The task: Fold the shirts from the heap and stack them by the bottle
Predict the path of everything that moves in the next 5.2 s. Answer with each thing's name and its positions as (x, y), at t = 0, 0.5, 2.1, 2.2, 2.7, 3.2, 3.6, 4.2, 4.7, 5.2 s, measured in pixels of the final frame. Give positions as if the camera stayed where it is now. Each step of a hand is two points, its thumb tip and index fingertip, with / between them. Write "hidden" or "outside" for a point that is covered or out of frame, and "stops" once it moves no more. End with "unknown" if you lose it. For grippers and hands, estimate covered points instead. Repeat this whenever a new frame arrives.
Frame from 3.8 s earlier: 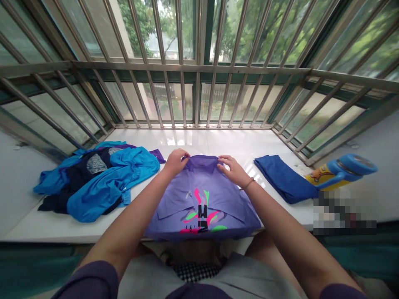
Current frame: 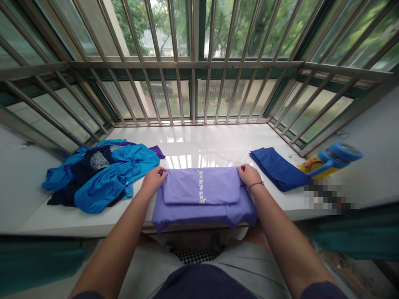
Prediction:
lavender printed T-shirt: (203, 196) (204, 196) (203, 197) (202, 196) (202, 196) (203, 201) (203, 207) (202, 209) (201, 195) (200, 196)
right hand: (239, 167)/(240, 169) (248, 226)/(251, 227) (248, 184)/(248, 183) (241, 194)/(236, 190) (241, 210)/(242, 208) (260, 222)/(259, 225) (266, 229)/(264, 230) (269, 235)/(270, 234) (255, 193)/(257, 193) (245, 192)/(245, 186)

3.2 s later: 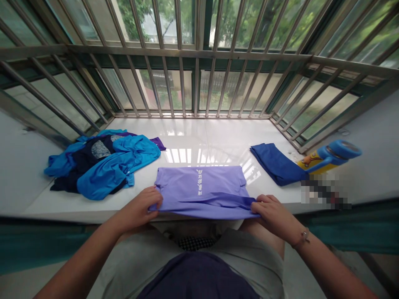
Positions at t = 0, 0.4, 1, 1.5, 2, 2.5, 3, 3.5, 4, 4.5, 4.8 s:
lavender printed T-shirt: (203, 192) (202, 198) (201, 200) (201, 186) (200, 187) (199, 186) (200, 187) (201, 186) (204, 187) (203, 187) (203, 198)
left hand: (156, 210)/(158, 209) (144, 227)/(154, 227) (139, 234)/(142, 232) (159, 182)/(155, 176) (162, 180)/(159, 177) (159, 179)/(156, 178) (158, 178)/(154, 176) (155, 201)/(153, 193) (157, 185)/(153, 182) (158, 194)/(154, 194) (145, 230)/(143, 229)
right hand: (257, 213)/(255, 215) (262, 219)/(260, 221) (265, 225)/(265, 225) (253, 186)/(255, 186) (243, 185)/(244, 180) (243, 173)/(244, 172) (246, 174)/(246, 172) (251, 195)/(252, 187) (253, 184)/(254, 183) (249, 181)/(248, 180) (266, 212)/(263, 213)

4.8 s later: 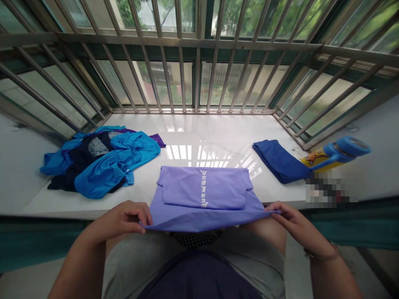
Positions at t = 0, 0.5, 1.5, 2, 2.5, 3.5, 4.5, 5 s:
lavender printed T-shirt: (204, 198) (206, 190) (205, 183) (202, 183) (231, 181) (216, 184) (213, 185) (212, 188)
left hand: (145, 231)/(143, 229) (157, 194)/(153, 194) (165, 172)/(161, 170) (162, 167)/(158, 166) (176, 174)/(177, 174) (187, 175)/(192, 178) (188, 173)/(190, 165) (186, 171)/(187, 170)
right hand: (270, 211)/(266, 212) (270, 205)/(268, 204) (248, 170)/(248, 167) (242, 184)/(248, 187) (264, 166)/(270, 163) (190, 191)/(189, 180) (178, 209)/(179, 189) (186, 204)/(182, 192)

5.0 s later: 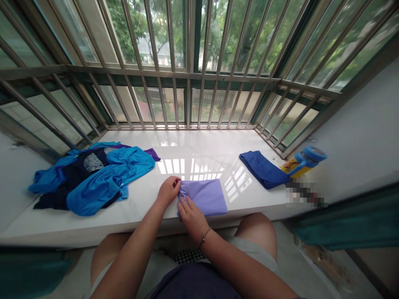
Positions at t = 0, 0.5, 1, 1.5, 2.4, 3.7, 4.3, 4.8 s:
lavender printed T-shirt: (204, 197) (209, 185) (287, 163) (264, 163) stops
bright blue T-shirt with red star badge: (111, 179) (111, 179) (111, 179) (111, 179) (117, 172) (198, 227) (198, 218) (196, 195)
left hand: (180, 182)/(181, 181) (178, 179)/(179, 182) (179, 180)/(179, 183) (179, 180)/(180, 183) (123, 171)/(119, 173) (174, 220)/(176, 207) (141, 193)/(142, 192) (96, 173)/(93, 162)
right hand: (181, 215)/(176, 203) (216, 176)/(214, 175) (304, 147)/(305, 143) (230, 167)/(232, 161) (211, 194)/(212, 184) (219, 201)/(211, 209) (263, 189)/(252, 194) (267, 165)/(261, 174)

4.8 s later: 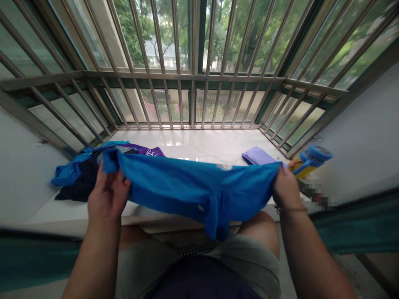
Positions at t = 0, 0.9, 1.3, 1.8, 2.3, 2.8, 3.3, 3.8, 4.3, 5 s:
bright blue T-shirt with red star badge: (199, 189) (201, 223) (188, 246) (205, 224) (210, 224) (208, 217) (201, 202) (197, 186) (197, 192) (194, 195)
left hand: (110, 168)/(107, 159) (216, 231)/(221, 229) (187, 244)/(182, 243) (172, 250)/(175, 226) (172, 217)/(175, 214) (160, 212)/(161, 213) (142, 178)/(145, 181) (177, 154)/(173, 151) (169, 187)/(168, 189) (156, 198)/(156, 199)
right hand: (268, 164)/(263, 172) (212, 224)/(202, 222) (199, 249)/(193, 238) (234, 220)/(238, 225) (246, 209)/(246, 216) (259, 197)/(258, 204) (266, 172)/(267, 179) (225, 153)/(228, 149) (225, 202)/(225, 204) (215, 178)/(217, 174)

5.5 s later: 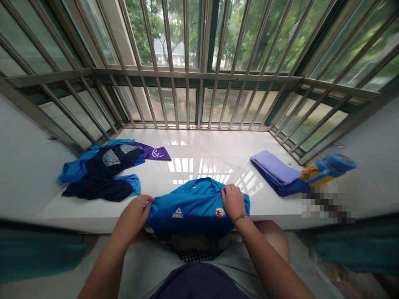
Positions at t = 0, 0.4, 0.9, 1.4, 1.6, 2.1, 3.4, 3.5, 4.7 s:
bright blue T-shirt with red star badge: (196, 209) (204, 211) (206, 219) (204, 230) (205, 236) (202, 232) (207, 236) (203, 212) (219, 170)
left hand: (152, 202)/(154, 202) (196, 206)/(196, 199) (191, 215)/(189, 216) (188, 245)/(186, 240) (186, 255)/(184, 246) (164, 218)/(165, 222) (138, 222)/(136, 218) unknown
right hand: (222, 190)/(224, 191) (223, 192)/(224, 192) (222, 205)/(218, 202) (222, 219)/(224, 221) (225, 225)/(226, 232) (239, 226)/(239, 229) (270, 230)/(268, 231) (266, 184)/(270, 185) (243, 200)/(242, 190)

